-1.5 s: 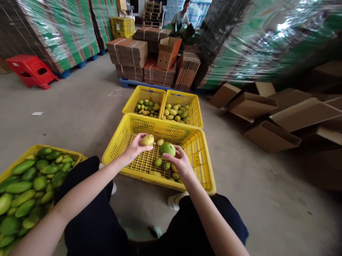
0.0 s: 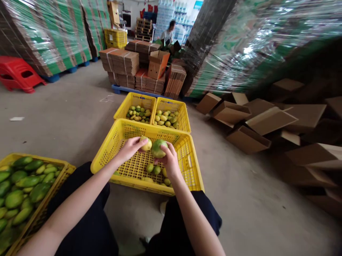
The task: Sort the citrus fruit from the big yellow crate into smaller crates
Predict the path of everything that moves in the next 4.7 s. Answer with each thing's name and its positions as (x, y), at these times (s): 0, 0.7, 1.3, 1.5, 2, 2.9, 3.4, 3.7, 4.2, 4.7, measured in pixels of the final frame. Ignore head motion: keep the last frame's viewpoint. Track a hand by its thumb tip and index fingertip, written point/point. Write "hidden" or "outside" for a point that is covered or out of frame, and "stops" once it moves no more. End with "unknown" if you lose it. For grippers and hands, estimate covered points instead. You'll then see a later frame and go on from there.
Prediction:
small yellow lemon: (146, 144) (145, 144) (147, 144) (147, 144) (148, 140) (137, 145) (138, 147) (138, 148) (137, 145) (139, 149)
large green citrus fruit: (159, 148) (156, 151) (160, 148) (159, 148) (160, 147) (163, 150) (158, 153) (157, 152) (158, 154) (160, 156)
left hand: (150, 140)/(147, 144) (150, 143)/(146, 144) (151, 149)/(151, 139) (150, 149)/(150, 138) (143, 139)/(144, 136) (137, 137)/(146, 137) (141, 139)/(142, 140) (136, 138)/(139, 141) (137, 140)/(142, 141) (141, 141)/(141, 141)
right hand: (160, 144)/(159, 144) (157, 145)/(156, 146) (154, 152)/(162, 143) (153, 152)/(161, 143) (164, 145)/(163, 145) (167, 143)/(165, 144) (158, 147)/(157, 146) (160, 145)/(158, 146) (158, 144)/(159, 147) (164, 142)/(161, 146)

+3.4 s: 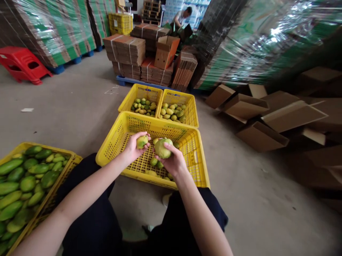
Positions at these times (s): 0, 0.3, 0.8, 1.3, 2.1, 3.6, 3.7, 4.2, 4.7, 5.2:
large green citrus fruit: (164, 148) (162, 147) (163, 149) (165, 151) (165, 152) (162, 154) (162, 153) (166, 157) (161, 147) (162, 147)
left hand: (146, 133)/(146, 134) (140, 132)/(143, 135) (141, 134)/(146, 135) (146, 135)/(146, 135) (147, 136)/(149, 138) (146, 127)/(150, 140) (147, 128)/(149, 140) (148, 133)/(148, 143) (140, 135)/(146, 134) (142, 134)/(150, 138)
right hand: (163, 142)/(162, 140) (166, 140)/(163, 140) (164, 139)/(164, 141) (169, 137)/(166, 141) (168, 140)/(167, 142) (166, 140)/(161, 145) (168, 143)/(162, 145) (172, 144)/(166, 149) (165, 140)/(162, 141) (167, 140)/(157, 143)

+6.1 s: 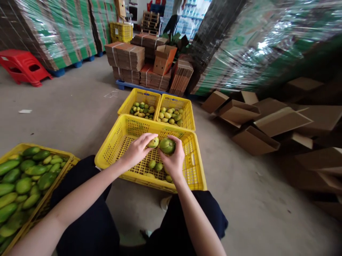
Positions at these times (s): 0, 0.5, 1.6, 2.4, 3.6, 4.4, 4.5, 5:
small yellow lemon: (153, 142) (151, 142) (142, 137) (142, 141) (140, 143) (147, 144) (148, 139) (149, 140)
large green citrus fruit: (167, 146) (163, 148) (163, 147) (159, 152) (166, 152) (157, 149) (160, 148) (163, 144)
left hand: (152, 146)/(159, 136) (152, 148)/(156, 133) (143, 133)/(145, 134) (144, 134)/(148, 137) (140, 137)/(147, 141) (147, 138)/(150, 143) (150, 141)/(149, 138) (151, 146)/(150, 136)
right hand: (161, 148)/(167, 138) (155, 149)/(162, 141) (170, 139)/(167, 140) (163, 140)/(159, 143) (170, 147)/(167, 145) (161, 143)/(158, 145) (160, 142)/(162, 143) (156, 147)/(165, 139)

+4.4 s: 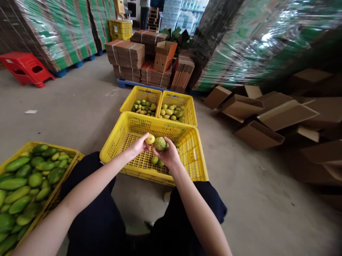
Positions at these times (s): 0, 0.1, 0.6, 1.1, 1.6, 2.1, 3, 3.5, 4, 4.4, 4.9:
small yellow lemon: (150, 139) (151, 134) (152, 134) (151, 129) (146, 133) (152, 136) (141, 136) (134, 139) (136, 137) (145, 138) (156, 138)
large green citrus fruit: (160, 144) (162, 143) (165, 138) (166, 138) (167, 143) (165, 141) (162, 146) (153, 144) (155, 145) (168, 146) (170, 145)
left hand: (149, 133)/(152, 138) (153, 136)/(151, 133) (154, 141)/(153, 130) (148, 130)/(150, 127) (149, 129)/(148, 130) (155, 140)/(152, 129) (141, 129)/(146, 133) (136, 133)/(137, 133) (133, 133)/(134, 132) (142, 132)/(146, 132) (163, 149)/(158, 135)
right hand: (163, 138)/(160, 140) (163, 137)/(164, 137) (159, 141)/(167, 133) (171, 134)/(167, 133) (170, 133)/(168, 136) (171, 133)/(167, 133) (161, 136)/(163, 138) (152, 136)/(154, 136) (154, 137)/(155, 136) (167, 139)/(165, 139) (167, 149)/(174, 141)

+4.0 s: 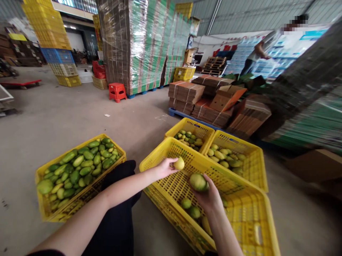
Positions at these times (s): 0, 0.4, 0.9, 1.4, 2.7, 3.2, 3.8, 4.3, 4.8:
small yellow lemon: (179, 164) (190, 169) (205, 175) (200, 173) (205, 144) hidden hidden hidden hidden
large green citrus fruit: (198, 183) (215, 192) (222, 192) (226, 193) (243, 237) (198, 237) (238, 154) hidden hidden
left hand: (177, 159)/(179, 158) (188, 162)/(193, 164) (212, 192)/(208, 173) (203, 163)/(206, 171) (188, 141)/(187, 145) (156, 183)/(156, 180) (155, 173)/(155, 171) (156, 166)/(154, 169) (162, 166)/(160, 170)
right hand: (200, 174)/(200, 173) (216, 183)/(213, 182) (216, 195)/(229, 189) (230, 189)/(227, 188) (243, 217)/(240, 222) (194, 217)/(189, 225) (254, 177)/(246, 181) (235, 247)/(233, 246) (205, 223)/(199, 217)

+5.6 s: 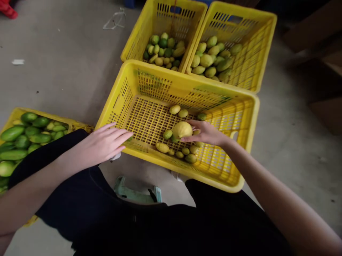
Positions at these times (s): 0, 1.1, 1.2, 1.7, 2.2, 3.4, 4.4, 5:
large yellow lemon: hidden (129, 138) (125, 135) (115, 131) (115, 125) (165, 157) (157, 144) (148, 142)
small yellow-green lemon: hidden hidden hidden hidden (193, 146) (208, 157) (195, 153) (197, 150)
left hand: (124, 147)/(134, 137) (128, 144)/(136, 129) (125, 141)/(131, 127) (119, 139)/(118, 119) (122, 138)/(112, 113) (171, 164)/(171, 130) (168, 147)/(161, 122) (152, 145)/(154, 116)

